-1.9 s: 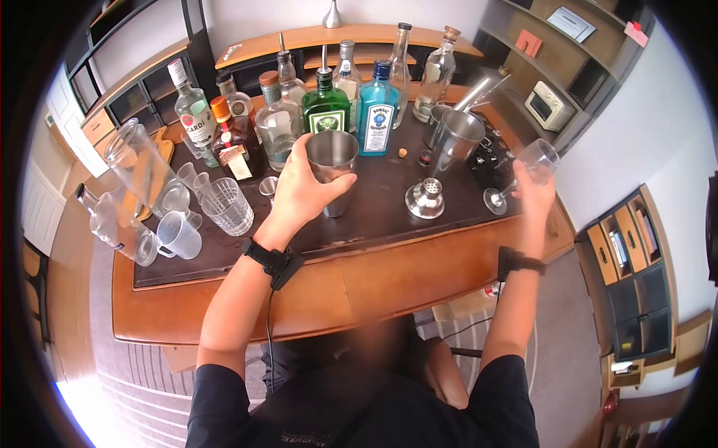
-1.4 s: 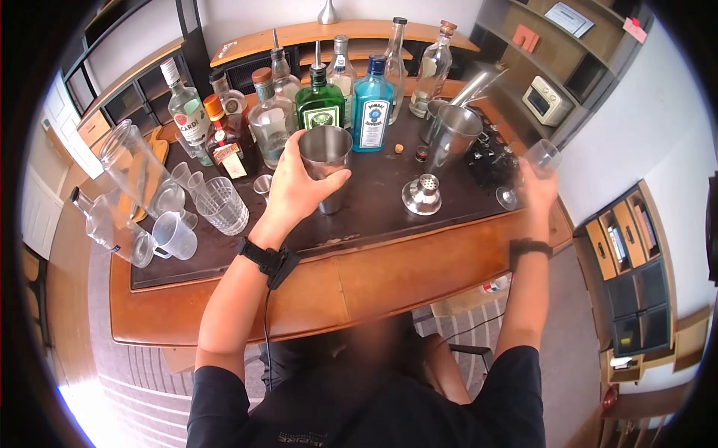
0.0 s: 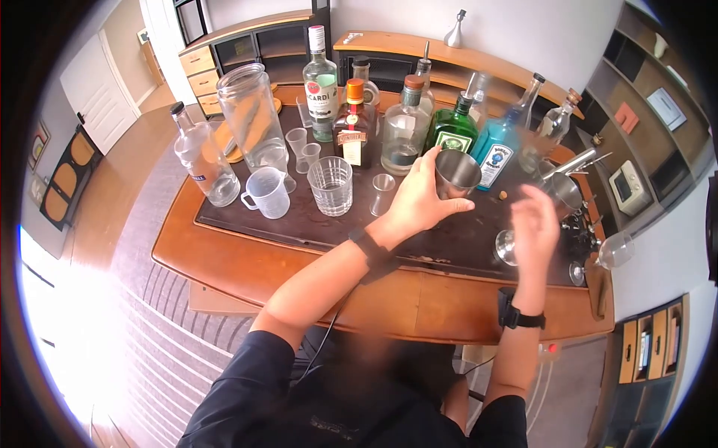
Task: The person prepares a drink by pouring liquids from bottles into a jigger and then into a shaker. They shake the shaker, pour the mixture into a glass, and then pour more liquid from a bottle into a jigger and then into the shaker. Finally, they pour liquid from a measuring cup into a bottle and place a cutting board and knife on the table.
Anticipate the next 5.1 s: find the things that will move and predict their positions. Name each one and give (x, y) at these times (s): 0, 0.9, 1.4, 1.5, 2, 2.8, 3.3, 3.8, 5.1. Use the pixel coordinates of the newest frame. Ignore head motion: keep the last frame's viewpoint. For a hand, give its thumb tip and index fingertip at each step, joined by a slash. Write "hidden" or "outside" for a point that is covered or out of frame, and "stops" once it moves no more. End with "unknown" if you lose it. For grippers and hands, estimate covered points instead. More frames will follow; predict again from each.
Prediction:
steel jigger: (381, 195) (381, 195) (381, 195) (381, 195) (393, 190) (418, 221) stops
round clear glass liquor bottle: (404, 134) (404, 134) (404, 134) (404, 134) (404, 134) (404, 134) (408, 137) (407, 142) (371, 202)
brown wooden-topped cork stopper: (414, 83) (414, 83) (414, 83) (414, 83) (414, 83) (414, 83) (414, 82) (413, 88) (367, 145)
left hand: (469, 208)/(432, 146) (348, 182)/(314, 142) (344, 185)/(322, 147) (350, 179)/(332, 144) (394, 196)/(392, 168) (431, 233)/(417, 165) (424, 111)/(405, 100) (426, 110)/(404, 108) (385, 177)/(376, 168)
right hand: (516, 209)/(523, 188) (435, 201)/(451, 180) (437, 202)/(452, 186) (436, 201)/(452, 186) (445, 203)/(460, 186) (459, 203)/(478, 192) (461, 207)/(477, 190) (467, 204)/(482, 192) (467, 203)/(484, 188)

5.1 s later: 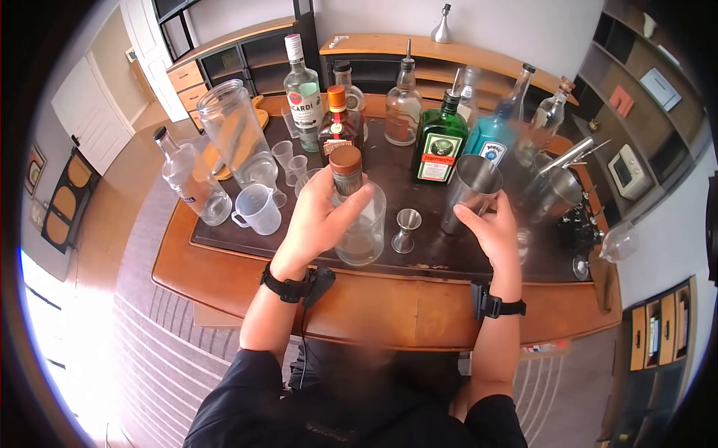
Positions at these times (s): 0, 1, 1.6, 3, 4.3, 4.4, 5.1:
round clear glass liquor bottle: (357, 216) (362, 200) (361, 199) (361, 199) (367, 199) (372, 200) (380, 206)
brown wooden-topped cork stopper: (346, 159) (354, 139) (358, 139) (358, 139) (373, 145) (385, 150) (391, 171)
left hand: (368, 190)/(359, 180) (376, 167)/(362, 162) (379, 191)/(344, 151) (387, 205)/(341, 161) (393, 223)/(351, 170) (395, 228)/(355, 173) (397, 238)/(365, 174)
right hand: (460, 208)/(478, 189) (458, 211)/(475, 198) (487, 202)/(520, 182) (463, 212)/(507, 192) (393, 176)/(417, 166) (374, 171)/(412, 159) (390, 185)/(408, 157)

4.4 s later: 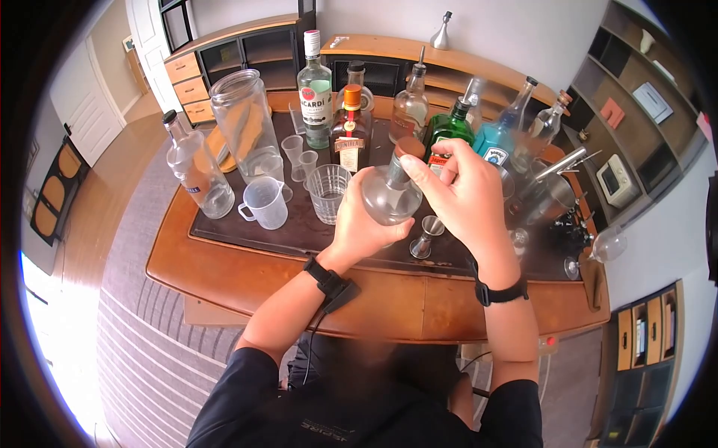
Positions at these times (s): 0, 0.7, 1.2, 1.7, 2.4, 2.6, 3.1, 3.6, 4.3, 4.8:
round clear glass liquor bottle: (390, 196) (399, 202) (403, 206) (407, 210) (406, 213) (408, 212) (407, 215) (389, 231) (367, 228) (364, 225)
brown wooden-topped cork stopper: (409, 149) (431, 167) (439, 174) (449, 177) (455, 174) (509, 157) (487, 205) (491, 225) stops
left hand: (410, 224)/(371, 170) (411, 234)/(383, 172) (414, 240)/(389, 175) (415, 247)/(397, 176) (412, 249)/(396, 179) (412, 252)/(399, 180) (407, 254)/(387, 175) (379, 257)/(375, 196) (362, 247)/(375, 195) (356, 244)/(380, 196)
right hand: (405, 167)/(436, 158) (419, 181)/(435, 157) (420, 188)/(437, 170) (445, 194)/(440, 167) (472, 185)/(447, 158) (512, 164)/(508, 139) (492, 196)/(472, 189) (487, 211)/(471, 210) (484, 212)/(472, 216) (484, 213)/(471, 217)

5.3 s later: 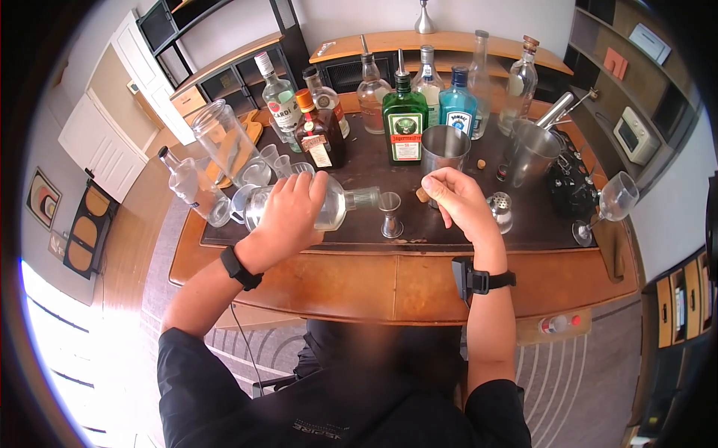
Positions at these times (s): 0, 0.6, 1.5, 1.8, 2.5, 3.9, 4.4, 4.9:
round clear glass liquor bottle: (303, 204) (303, 201) (302, 198) (301, 198) (300, 197) (335, 192) (343, 188) (342, 186)
brown wooden-topped cork stopper: (424, 194) (425, 193) (426, 193) (426, 193) (426, 192) (410, 191) (332, 119) (327, 123)
left hand: (311, 224)/(320, 178) (311, 222)/(324, 173) (311, 220)/(324, 172) (310, 220)/(323, 171) (306, 220)/(323, 167) (353, 212)/(317, 167) (363, 208)/(325, 164) (361, 209)/(324, 163)
right hand: (424, 180)/(423, 185) (427, 177)/(426, 186) (427, 180)/(424, 183) (427, 180)/(425, 183) (428, 180)/(425, 183) (412, 183)/(410, 171) (323, 130)/(329, 107) (318, 147)/(325, 111)

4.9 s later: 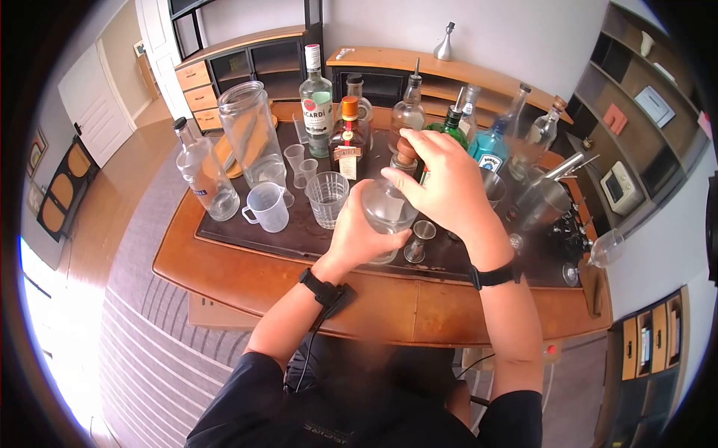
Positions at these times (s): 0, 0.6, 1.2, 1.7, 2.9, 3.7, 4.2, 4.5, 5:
steel jigger: (420, 242) (420, 242) (420, 242) (420, 240) (513, 192) (512, 159) (441, 233) (436, 240) (435, 240)
brown wooden-topped cork stopper: (408, 148) (395, 155) (384, 155) (383, 154) (382, 153) (382, 154) (383, 154) stops
right hand: (393, 169)/(407, 135) (384, 182)/(394, 141) (434, 204)/(443, 175) (410, 251)/(416, 244) (514, 196)/(519, 198) (509, 173)/(511, 160) (433, 236)/(440, 235) (426, 244)/(434, 244) (449, 230)/(460, 230)

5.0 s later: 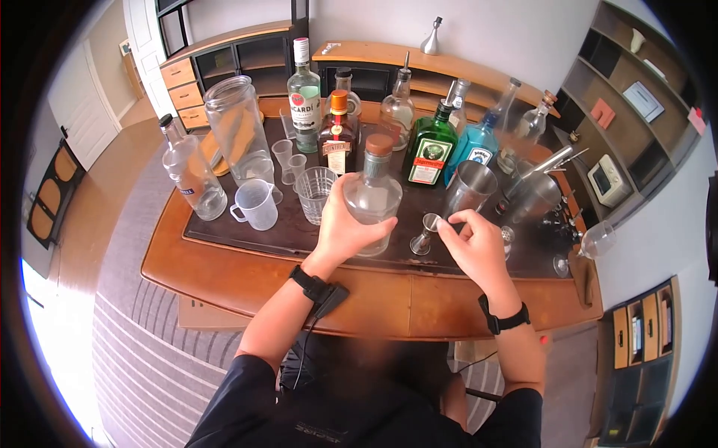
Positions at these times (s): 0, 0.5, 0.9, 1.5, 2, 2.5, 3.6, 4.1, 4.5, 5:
round clear glass liquor bottle: (372, 200) (393, 146) (393, 138) stops
brown wooden-topped cork stopper: (379, 144) (401, 99) (397, 95) stops
square amber Cointreau bottle with orange cap: (338, 138) (338, 138) (338, 138) (338, 138) (338, 138) (339, 134) (323, 111) (342, 113) (363, 159) (385, 221)
left hand: (392, 220)/(355, 174) (407, 161)/(367, 129) (406, 152)/(366, 122) (405, 150)/(369, 105) (387, 148)/(371, 122) (346, 116)/(328, 108) (323, 75)/(322, 76) (338, 50)/(347, 54) (372, 107)/(374, 104) (403, 196)/(399, 191)
right hand: (443, 223)/(453, 224) (451, 234)/(453, 242) (449, 232)/(451, 238) (450, 228)/(452, 236) (450, 232)/(452, 238) (449, 229)/(452, 238) (451, 231)/(451, 237) (451, 231)/(453, 236) (455, 229)/(456, 234) (465, 224)/(468, 231)

